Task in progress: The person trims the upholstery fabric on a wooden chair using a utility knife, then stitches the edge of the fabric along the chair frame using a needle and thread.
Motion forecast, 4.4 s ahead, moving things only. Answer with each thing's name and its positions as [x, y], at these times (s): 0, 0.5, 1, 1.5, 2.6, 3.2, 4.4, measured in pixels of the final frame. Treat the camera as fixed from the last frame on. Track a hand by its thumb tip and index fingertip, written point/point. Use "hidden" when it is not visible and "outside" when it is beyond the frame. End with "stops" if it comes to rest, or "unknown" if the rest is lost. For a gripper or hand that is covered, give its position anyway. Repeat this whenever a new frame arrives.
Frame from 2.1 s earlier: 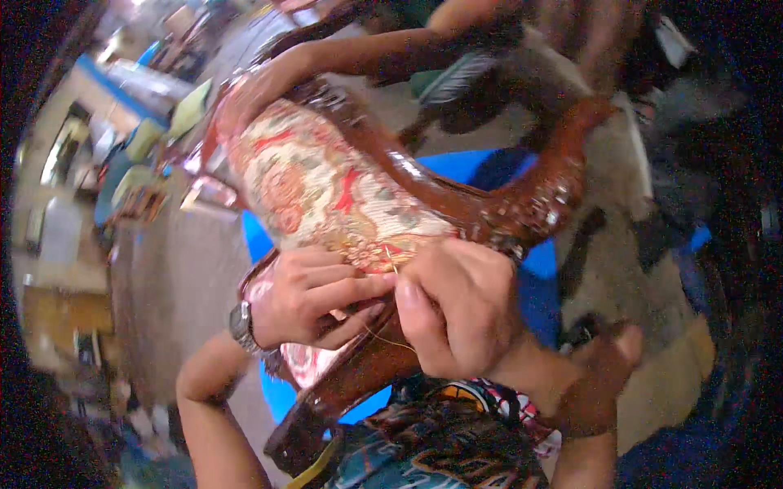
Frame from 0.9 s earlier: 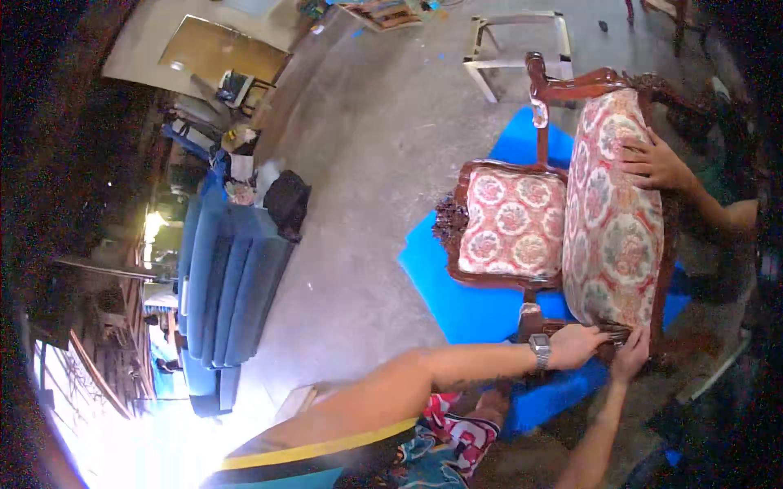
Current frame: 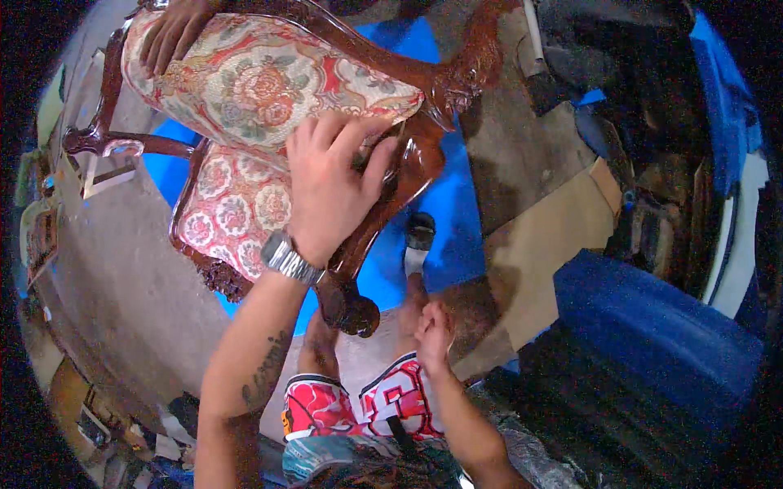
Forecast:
curved needle with tan thread: [422, 306] [451, 326] [465, 320] [411, 130] [402, 129] [395, 138] [406, 137]
left hand: [387, 149]/[383, 130] [385, 159]/[411, 122] [379, 166]/[377, 139] [365, 153]/[371, 138] [363, 166]/[371, 155] [361, 145]/[360, 144] [354, 136]/[354, 144]
right hand: [432, 302]/[427, 313] [451, 326]/[447, 340] [471, 317]/[461, 333] [419, 139]/[422, 144] [409, 131]/[414, 139] [400, 137]/[407, 145] [413, 131]/[422, 142]

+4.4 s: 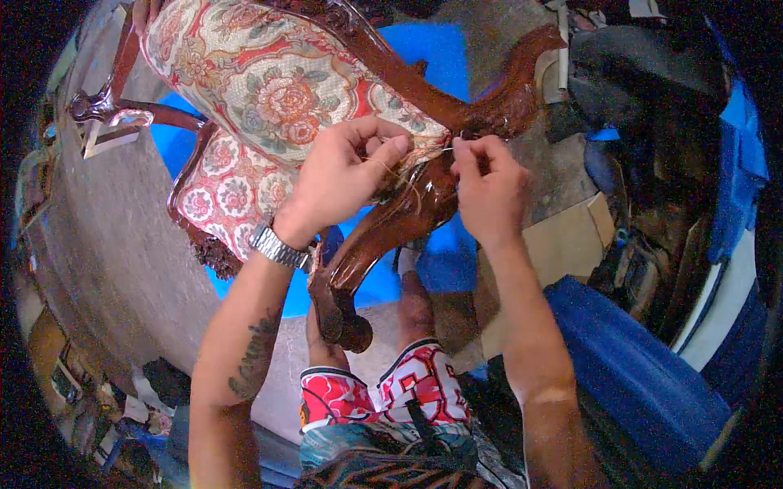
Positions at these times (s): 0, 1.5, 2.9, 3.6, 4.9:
curved needle with tan thread: [445, 148] hidden [451, 332] [504, 138] [477, 135]
left hand: [398, 143]/[394, 149] [673, 148]/[633, 124] [389, 240]/[363, 270] [440, 305]/[405, 261] [422, 275]/[389, 240]
right hand: [455, 144]/[460, 155] [512, 155]/[497, 153] [436, 350]/[438, 348] [508, 143]/[508, 151] [485, 135]/[490, 141]

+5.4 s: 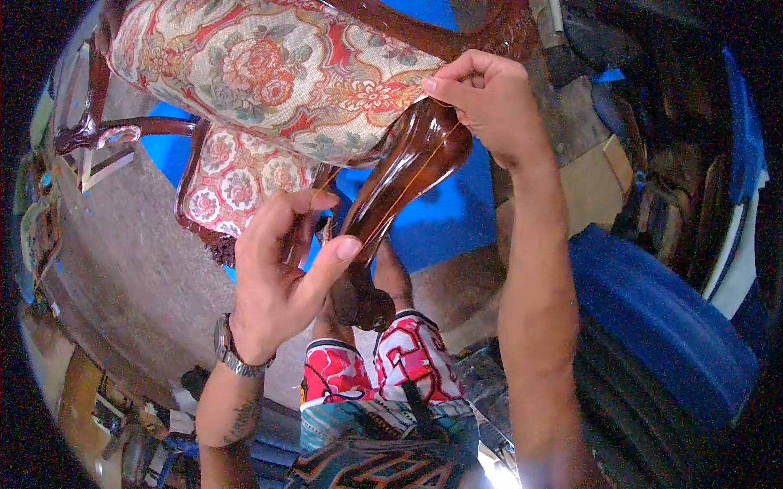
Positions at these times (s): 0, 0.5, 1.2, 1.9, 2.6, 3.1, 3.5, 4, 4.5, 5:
curved needle with tan thread: [420, 94] [438, 91] [487, 86] [395, 121] [408, 298] [386, 247] [437, 190] [397, 142] [481, 140] [488, 105]
left hand: [351, 242]/[324, 207] [337, 75]/outside [243, 18]/outside [210, 12]/outside [342, 176]/[327, 173] [348, 198]/[334, 228] [349, 190]/[346, 197] [345, 170]/[346, 170] [338, 174]/[337, 165] [409, 118]/[405, 82]
right hand: [422, 84]/[433, 86] [443, 84]/[451, 82] [458, 94]/[470, 85] [393, 132]/[405, 128] [450, 282]/[438, 301] [402, 257]/[397, 270] [477, 139]/[470, 151] [397, 158]/[402, 152] [490, 166]/[477, 152] [510, 122]/[490, 100]

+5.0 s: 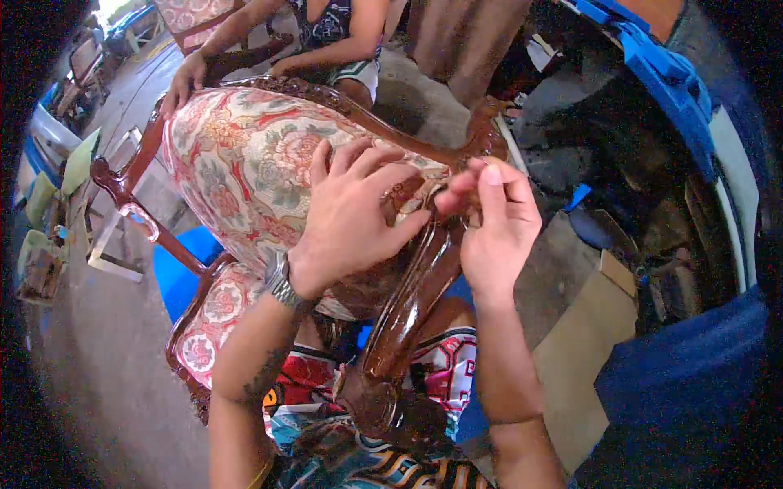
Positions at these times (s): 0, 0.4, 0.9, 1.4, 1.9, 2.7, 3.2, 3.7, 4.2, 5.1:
curved needle with tan thread: [475, 164] [465, 159] [441, 177] [437, 187] [433, 179] [432, 182] [422, 186] [434, 171] [425, 177] [431, 183]
left hand: [415, 210]/[408, 172] [406, 207]/[408, 180] [407, 210]/[406, 193] [406, 216]/[411, 198] [402, 209]/[404, 180] [406, 208]/[406, 176] [406, 210]/[407, 180] [398, 241]/[402, 213] [395, 236]/[395, 213] [396, 236]/[393, 230]
right hand: [495, 169]/[475, 163] [476, 159]/[477, 166] [448, 176]/[459, 180] [449, 182]/[459, 186] [446, 178]/[453, 178] [440, 179]/[454, 183] [433, 194]/[448, 193] [438, 169]/[453, 170] [431, 173]/[446, 173] [434, 174]/[443, 178]

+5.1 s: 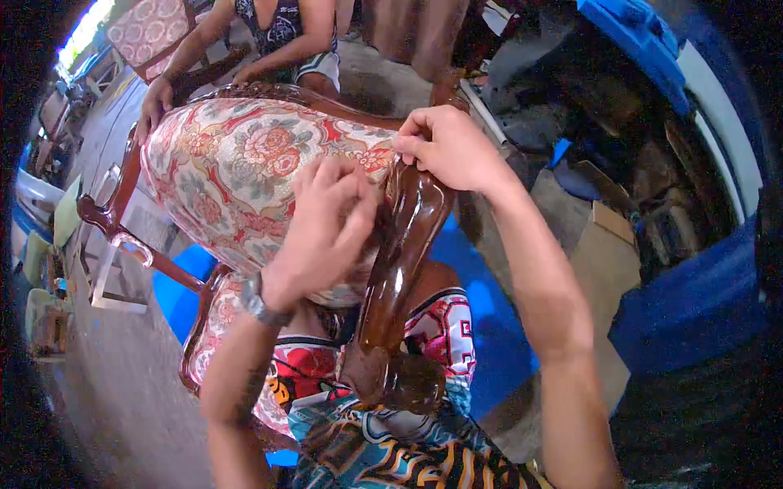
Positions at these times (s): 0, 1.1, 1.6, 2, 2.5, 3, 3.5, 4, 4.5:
curved needle with tan thread: [395, 153] [393, 163] [429, 135] [366, 226] [645, 291] [537, 303] [435, 157] [397, 153] [391, 158]
left hand: [367, 207]/[363, 201] [380, 194]/[379, 184] [382, 182]/[374, 182] [359, 231]/[368, 250] [434, 317]/[424, 287] [328, 324]/[339, 348] [342, 298]/[354, 288] [339, 294]/[347, 273] [357, 308]/[365, 270]
right hand: [396, 143]/[406, 146] [388, 152]/[404, 154] [432, 104]/[429, 113] [366, 265]/[373, 237] [650, 320]/[636, 323] [565, 317]/[547, 324] [457, 155]/[445, 162] [411, 151]/[417, 153] [407, 147]/[417, 151]

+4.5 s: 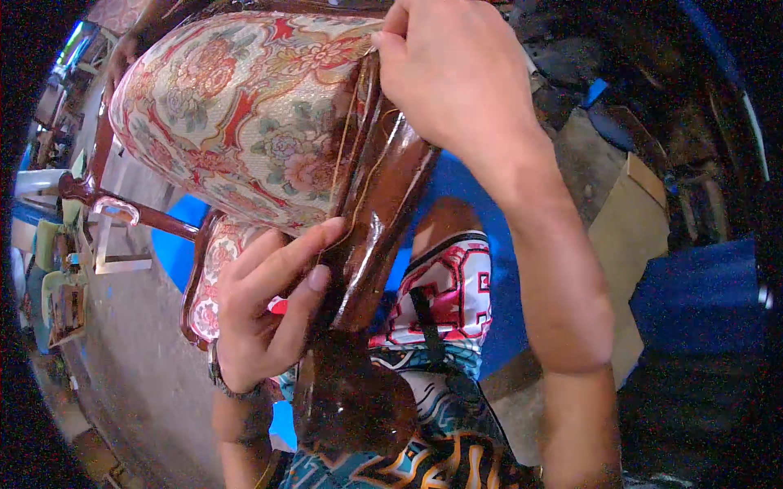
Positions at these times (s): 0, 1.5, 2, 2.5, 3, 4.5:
curved needle with tan thread: [372, 51] [365, 59] [365, 41] [359, 50] [365, 122] [453, 263]
left hand: [321, 272]/[329, 218] [328, 270]/[341, 220] [307, 262]/[301, 166] [173, 42]/outside unknown
right hand: [395, 33]/[413, 42] [365, 56]/[380, 54] [371, 35]/[380, 30] [359, 50]/[375, 47] [380, 128]/[388, 113] [494, 297]/[437, 282]

